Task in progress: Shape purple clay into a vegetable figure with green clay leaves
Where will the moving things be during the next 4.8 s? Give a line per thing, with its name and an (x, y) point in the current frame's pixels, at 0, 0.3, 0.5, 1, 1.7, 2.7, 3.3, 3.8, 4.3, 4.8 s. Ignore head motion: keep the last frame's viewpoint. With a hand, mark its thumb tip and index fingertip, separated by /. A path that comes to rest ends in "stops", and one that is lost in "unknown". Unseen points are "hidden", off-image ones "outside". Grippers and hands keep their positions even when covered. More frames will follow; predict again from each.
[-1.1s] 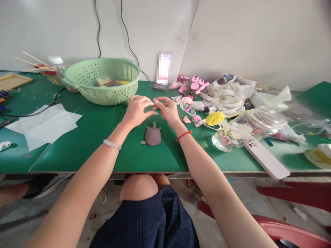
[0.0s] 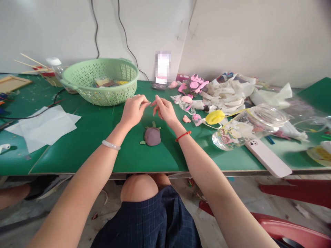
left hand: (149, 102)/(148, 107) (149, 102)/(148, 107) (148, 102)/(149, 106) (153, 102)/(155, 104) (154, 100)/(149, 110) (153, 99)/(150, 106) (149, 93)/(151, 101) (150, 94)/(149, 104) (156, 98)/(154, 110) (153, 93)/(149, 110)
right hand: (153, 92)/(152, 106) (151, 95)/(150, 109) (149, 98)/(147, 110) (153, 92)/(148, 109) (153, 93)/(150, 109) (148, 97)/(152, 112) (151, 95)/(150, 111) (154, 92)/(151, 103) (152, 91)/(148, 102) (149, 94)/(154, 105)

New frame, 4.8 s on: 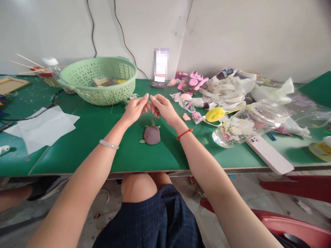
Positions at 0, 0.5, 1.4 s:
left hand: (152, 91)/(148, 109) (157, 103)/(150, 104) (147, 88)/(147, 102)
right hand: (147, 93)/(153, 104) (146, 91)/(156, 104) (153, 88)/(152, 101)

